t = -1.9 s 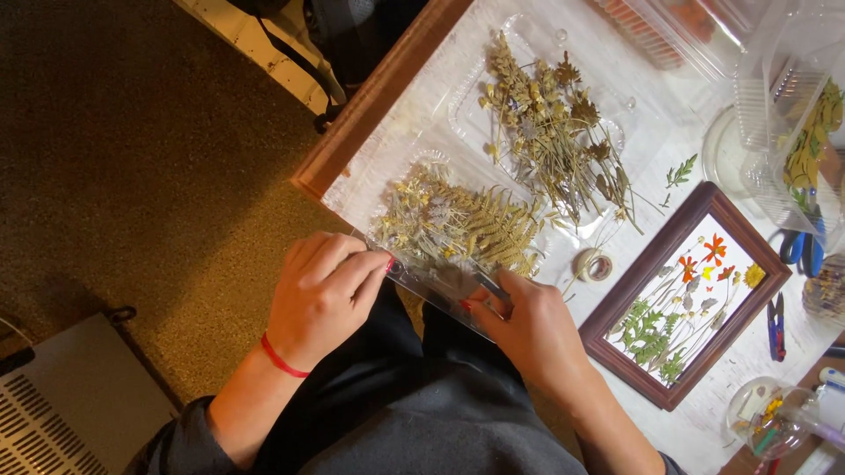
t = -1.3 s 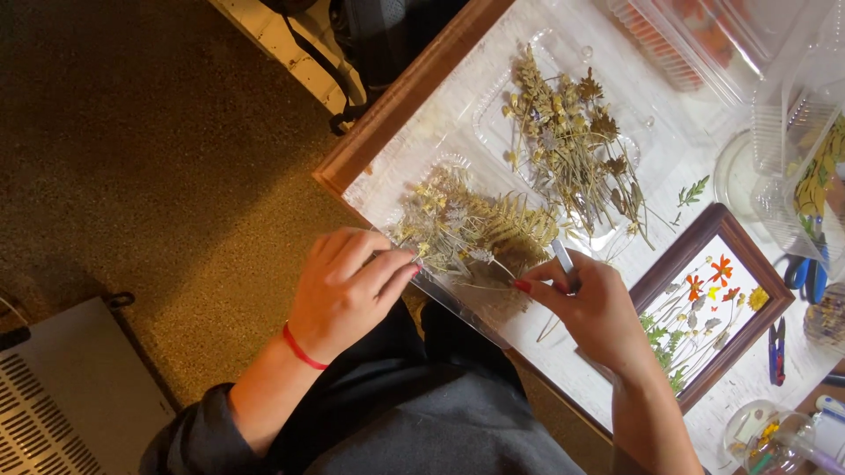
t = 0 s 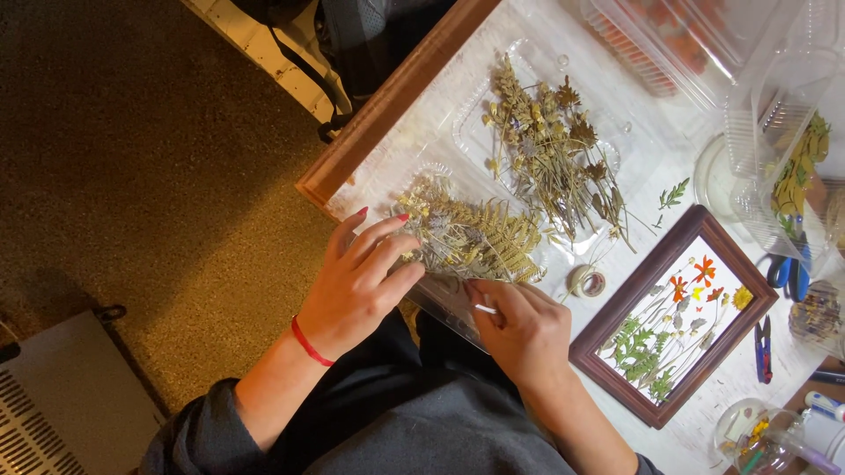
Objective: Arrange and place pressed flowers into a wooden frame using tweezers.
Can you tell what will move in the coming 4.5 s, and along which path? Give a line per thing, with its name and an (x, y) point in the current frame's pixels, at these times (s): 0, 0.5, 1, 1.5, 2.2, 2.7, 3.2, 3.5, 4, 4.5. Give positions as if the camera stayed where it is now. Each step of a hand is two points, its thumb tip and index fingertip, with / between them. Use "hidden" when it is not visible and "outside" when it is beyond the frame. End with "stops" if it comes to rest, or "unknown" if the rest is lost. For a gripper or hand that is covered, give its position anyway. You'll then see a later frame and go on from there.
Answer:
metal tweezers: (485, 309) (515, 276) (550, 302) (474, 231) (473, 224) (439, 228) (469, 229) (497, 324) (535, 368) (645, 361)
small curved dried sprig: hidden (444, 281) hidden hidden hidden hidden (453, 273) (467, 300) (509, 313) (556, 315)
thin dried flower stem: (449, 274) (449, 257) hidden hidden hidden hidden hidden hidden hidden hidden
left hand: (408, 276)/(413, 269) (400, 261)/(406, 253) (410, 263)/(413, 244) (367, 258)/(368, 253) (365, 267)/(360, 253) (365, 259)/(362, 246) (382, 273)/(386, 264) (427, 291)/(449, 307) (486, 319)/(500, 308) (544, 325)/(550, 310)
right hand: (479, 294)/(480, 286) (488, 276)/(493, 271) (572, 293)/(530, 306) (462, 253)/(468, 237) (466, 245)/(471, 234) (442, 248)/(445, 234) (463, 256)/(463, 242) (521, 320)/(543, 328) (533, 387)/(559, 404) (642, 367)/(650, 352)

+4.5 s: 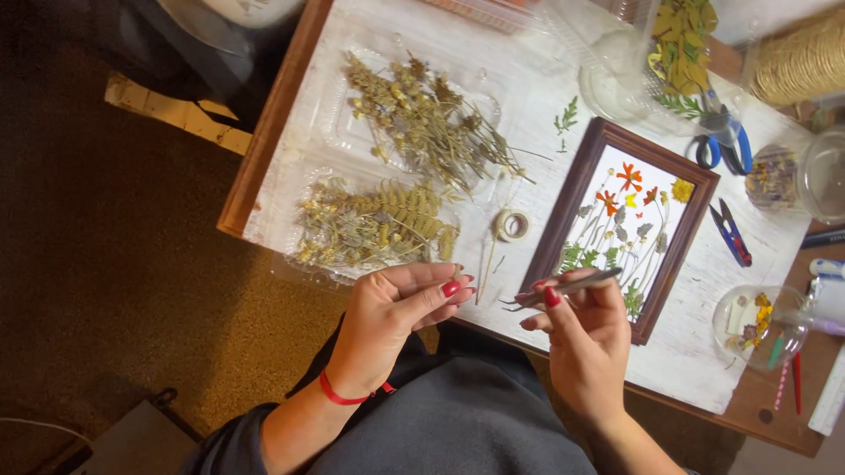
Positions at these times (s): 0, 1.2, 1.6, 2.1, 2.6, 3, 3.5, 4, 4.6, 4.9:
metal tweezers: (565, 288) (703, 329) (729, 279) (717, 265) (708, 264) (709, 269) (712, 270) stops
small curved dried sprig: (458, 274) (640, 340) (672, 294) (663, 287) stops
left hand: (446, 287)/(456, 271) (609, 342)/(617, 337) (608, 381)/(619, 371) (591, 360)/(607, 348) (589, 357)/(605, 341) (587, 355)/(605, 340) stops
right hand: (563, 295)/(569, 277) (690, 336)/(699, 320) (713, 286)/(733, 268) (702, 275)/(718, 254) (692, 276)/(707, 255) (692, 278)/(707, 263) (692, 277)/(709, 267) (693, 280)/(710, 273) stops

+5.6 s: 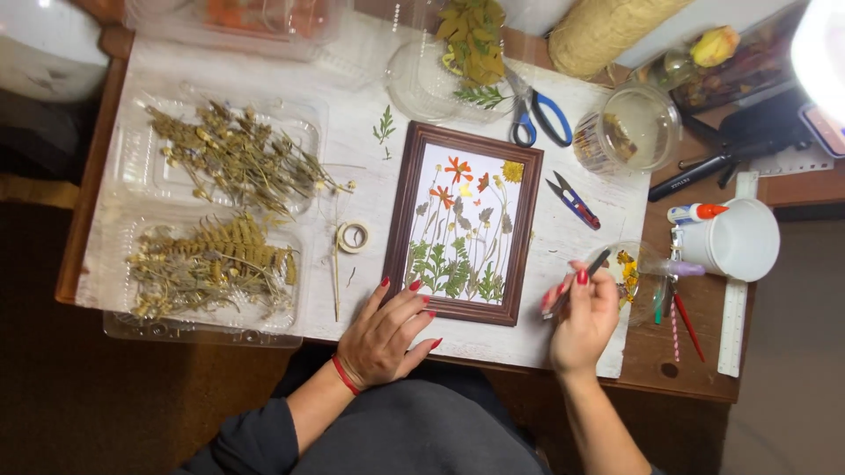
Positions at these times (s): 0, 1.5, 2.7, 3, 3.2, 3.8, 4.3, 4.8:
metal tweezers: (578, 281) (540, 317) (547, 310) (600, 283) (603, 228) (582, 210) (566, 205) (532, 208)
left hand: (434, 344)/(429, 315) (432, 314)/(421, 280) (436, 312)/(422, 286) (434, 311)/(422, 285) (435, 314)/(424, 286) (430, 324)/(427, 299) (424, 325)/(427, 306) (423, 325)/(426, 306)
right hand: (580, 277)/(577, 266) (537, 321)/(540, 333) (549, 319)/(540, 332) (601, 286)/(576, 290) (599, 228)/(588, 223) (573, 219)/(578, 209) (558, 216)/(565, 205) (523, 219)/(534, 211)

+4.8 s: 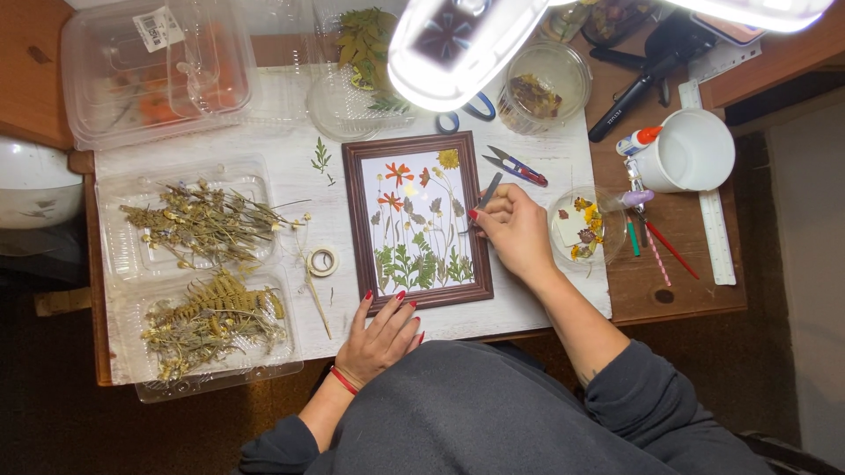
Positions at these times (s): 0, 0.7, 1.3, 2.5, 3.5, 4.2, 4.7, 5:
metal tweezers: (483, 202) (497, 232) (505, 288) (548, 221) (507, 179) (406, 157) (401, 156) (399, 155)
right hand: (477, 214)/(486, 204) (496, 240)/(491, 234) (504, 288)/(500, 288) (533, 229)/(543, 218) (498, 186)/(500, 181) (402, 165)/(410, 162) (394, 165)/(405, 164) (392, 164)/(401, 163)

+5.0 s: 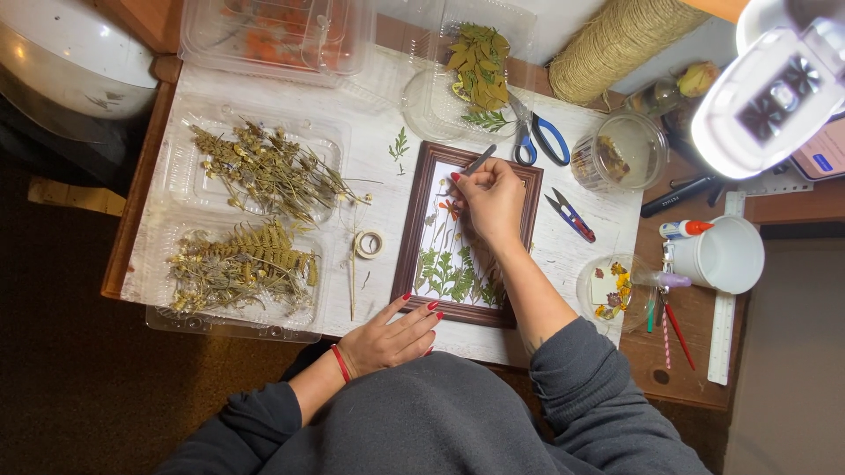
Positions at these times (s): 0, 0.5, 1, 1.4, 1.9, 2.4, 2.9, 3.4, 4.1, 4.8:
metal tweezers: (469, 169) (475, 165) (490, 164) (496, 176) (498, 195) (487, 196) (480, 186) (473, 173) (476, 170) (480, 173)
right hand: (459, 175)/(468, 176) (466, 176)/(476, 176) (480, 172)/(487, 169) (482, 188)/(492, 177) (483, 208)/(488, 199) (476, 210)/(481, 201) (469, 197)/(477, 193) (463, 185)/(469, 187) (463, 178)/(468, 182) (469, 183)/(478, 186)

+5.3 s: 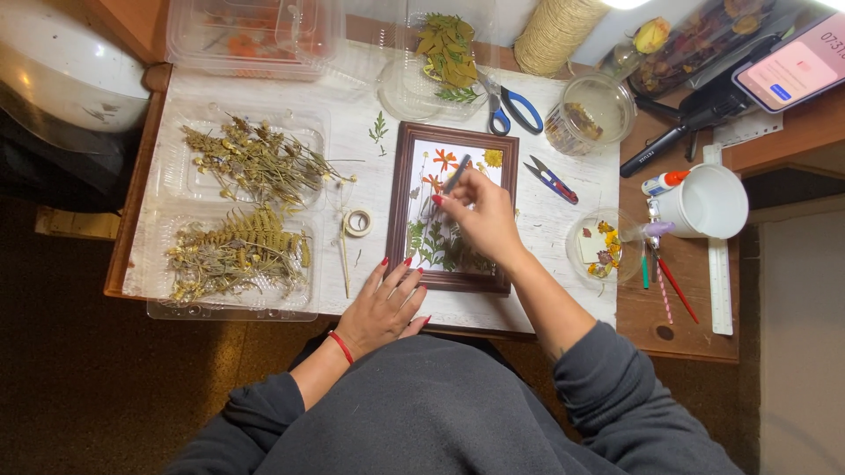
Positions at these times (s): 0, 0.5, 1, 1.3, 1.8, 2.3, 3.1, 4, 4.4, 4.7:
metal tweezers: (452, 182) (514, 216) (529, 200) (528, 175) (490, 133) (450, 135) (540, 258) (477, 253) (469, 241) (477, 249)
green pressed leaf: (481, 261) (481, 261) (481, 261) (481, 261) (481, 261) (481, 261) (481, 261) (471, 254) (452, 251) (449, 250)
right hand: (441, 200)/(446, 192) (501, 224)/(506, 219) (515, 209)/(521, 204) (514, 184)/(519, 180) (480, 150)/(486, 145) (440, 150)/(454, 152) (531, 266)/(525, 272) (471, 260)/(471, 256) (458, 253)/(456, 249) (470, 255)/(467, 248)

